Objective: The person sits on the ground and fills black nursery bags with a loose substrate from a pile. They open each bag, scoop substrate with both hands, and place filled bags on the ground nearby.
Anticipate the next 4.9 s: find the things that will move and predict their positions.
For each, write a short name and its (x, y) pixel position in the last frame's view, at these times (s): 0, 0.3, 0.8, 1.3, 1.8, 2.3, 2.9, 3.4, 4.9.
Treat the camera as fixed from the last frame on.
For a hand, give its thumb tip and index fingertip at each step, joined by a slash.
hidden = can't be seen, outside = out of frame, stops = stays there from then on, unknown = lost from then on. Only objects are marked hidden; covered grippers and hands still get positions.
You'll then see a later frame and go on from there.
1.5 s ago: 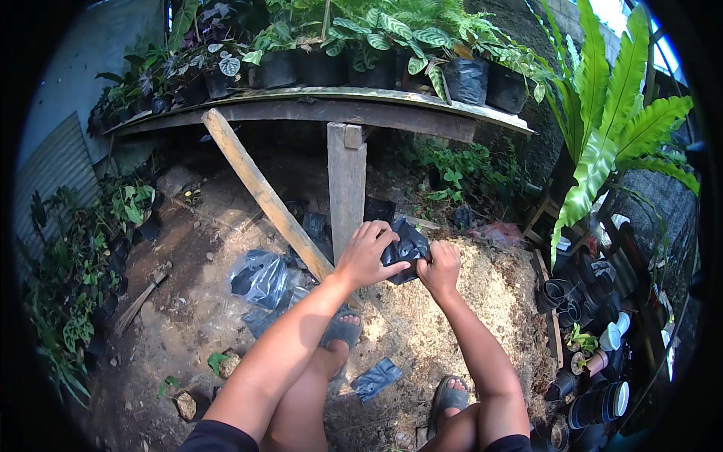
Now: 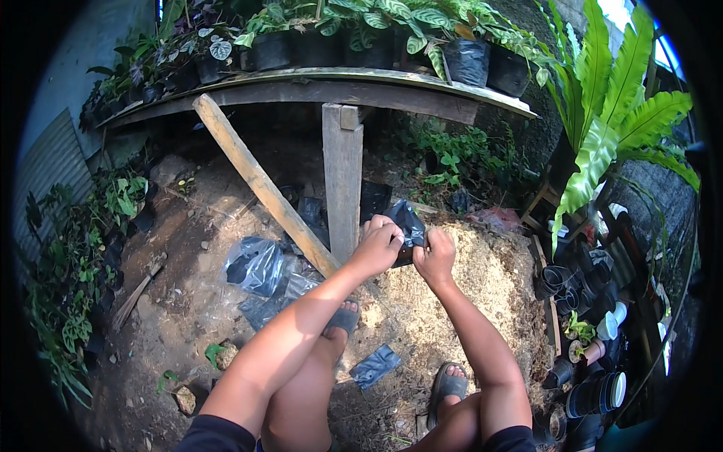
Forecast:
black plastic nursery bag: (406, 229) (402, 239) (400, 247) (389, 260) (393, 276) (393, 282) (399, 289) (398, 262) (384, 279)
left hand: (399, 238)/(397, 237) (393, 237)/(392, 239) (396, 256)/(388, 233) (371, 254)/(365, 251) (371, 273)/(368, 274) (373, 282)/(370, 285) (377, 299)/(374, 299) (383, 276)/(361, 269) (370, 276)/(362, 274)
right hand: (421, 244)/(428, 244) (415, 246)/(422, 247) (414, 239)/(421, 246) (407, 257)/(412, 256) (414, 265)/(416, 264) (415, 269)/(417, 267) (419, 275)/(421, 274) (418, 261)/(422, 266) (393, 275)/(402, 271)

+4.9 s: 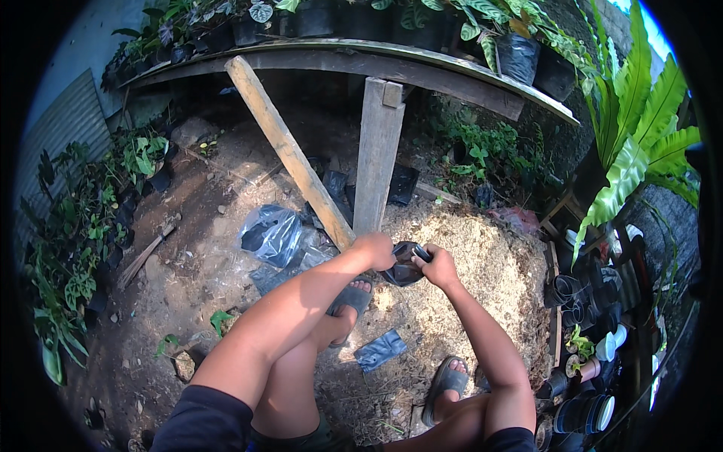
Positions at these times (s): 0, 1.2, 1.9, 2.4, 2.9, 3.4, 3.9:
black plastic nursery bag: (404, 263) (399, 280) (398, 266) (396, 264) (406, 256) (412, 239) (417, 239)
left hand: (391, 259)/(383, 256) (381, 271)/(374, 267) (387, 248)/(381, 244) (381, 247)/(375, 243) (390, 246)/(382, 236) (398, 262)/(390, 232) (407, 268)/(402, 242)
right hand: (414, 260)/(423, 258) (405, 266)/(416, 265) (409, 260)/(418, 257) (412, 258)/(418, 260) (428, 261)/(430, 261) (436, 253)/(439, 242) (438, 252)/(442, 243)

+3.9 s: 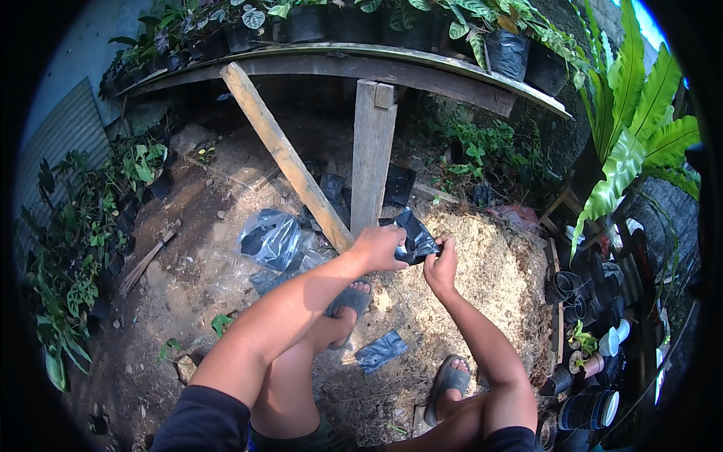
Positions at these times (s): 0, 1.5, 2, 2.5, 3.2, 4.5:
black plastic nursery bag: (413, 238) (405, 291) (415, 327) (400, 357) (394, 346) (394, 346)
left hand: (404, 267)/(398, 242) (399, 267)/(395, 262) (414, 311)/(413, 305) (396, 343)/(393, 344) (385, 332)/(382, 333) (386, 333)/(383, 334)
right hand: (435, 251)/(439, 241) (467, 240)/(479, 229) (468, 300)/(474, 293) (478, 330)/(482, 327) (448, 315)/(450, 308) (470, 321)/(472, 321)

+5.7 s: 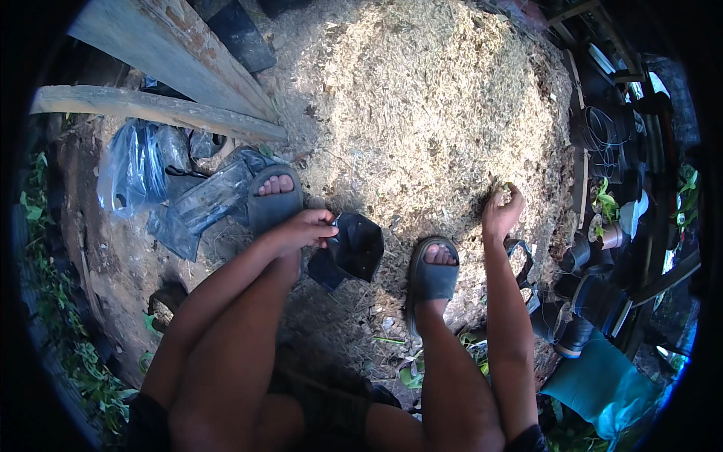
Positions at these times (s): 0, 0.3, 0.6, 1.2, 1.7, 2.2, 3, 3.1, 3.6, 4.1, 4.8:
black plastic nursery bag: (356, 245) (356, 246) (355, 248) (355, 246) (358, 244) (388, 197) (381, 223) (381, 223) (374, 209) (371, 208) (370, 215)
left hand: (337, 229)/(335, 228) (336, 229)/(334, 229) (336, 229)/(335, 228) (335, 229)/(333, 229) (341, 223)/(338, 223) (362, 183)/(356, 186) (359, 195)/(356, 190) (359, 197)/(356, 193) (353, 199)/(350, 197) (351, 198)/(346, 197) (348, 199)/(344, 199)
right hand: (503, 187)/(513, 183) (495, 182)/(498, 178) (527, 189)/(545, 197) (451, 183)/(472, 167) (476, 183)/(492, 174) (483, 160)/(498, 150) (372, 207)/(367, 178) (373, 206)/(369, 178) (363, 207)/(368, 181) (359, 211)/(368, 183) (391, 211)/(397, 212)

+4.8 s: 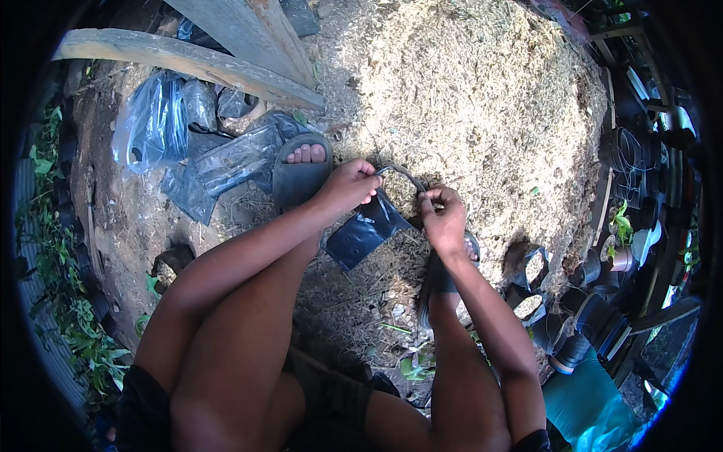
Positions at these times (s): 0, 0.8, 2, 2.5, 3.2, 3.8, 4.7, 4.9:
left hand: (380, 178)/(375, 177) (386, 197)/(362, 194) (385, 201)/(372, 212) (385, 202)/(373, 212) (386, 201)/(374, 211) (395, 194)/(384, 207) (394, 200)/(382, 212) (392, 202)/(376, 212)
right hand: (421, 197)/(427, 198) (432, 193)/(434, 198) (523, 218)/(543, 201) (493, 204)/(521, 197) (495, 209)/(501, 194) (448, 185)/(440, 172) (415, 229)/(410, 215) (411, 226)/(408, 219)

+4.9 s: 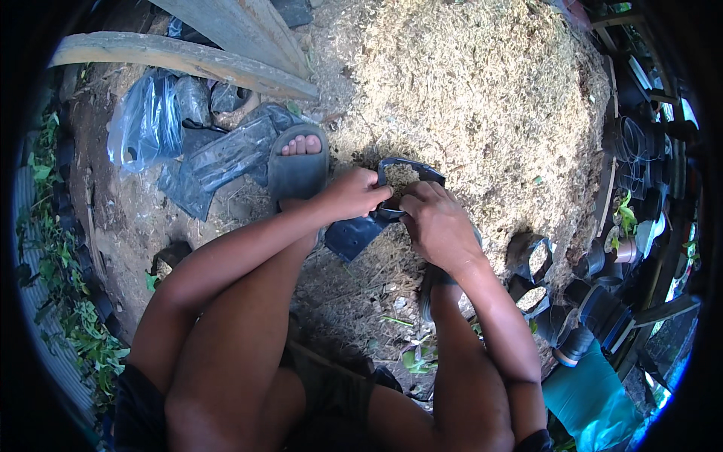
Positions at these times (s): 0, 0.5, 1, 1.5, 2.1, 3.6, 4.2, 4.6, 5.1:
black plastic nursery bag: (406, 186) (401, 192) (402, 193) (401, 194) (392, 200) (398, 210) stops
left hand: (390, 193)/(375, 203) (385, 190)/(364, 194) (386, 191)/(363, 192) (387, 193)/(363, 194) (369, 212)/(349, 211) (371, 210)/(351, 216) stops
right hand: (410, 217)/(406, 210) (393, 231)/(393, 223) (390, 233)/(391, 226) (389, 234)/(392, 226) (384, 232)/(395, 218) (547, 124)/(572, 120) (471, 74)/(490, 39) (500, 129)/(516, 97) (478, 95)/(505, 74)

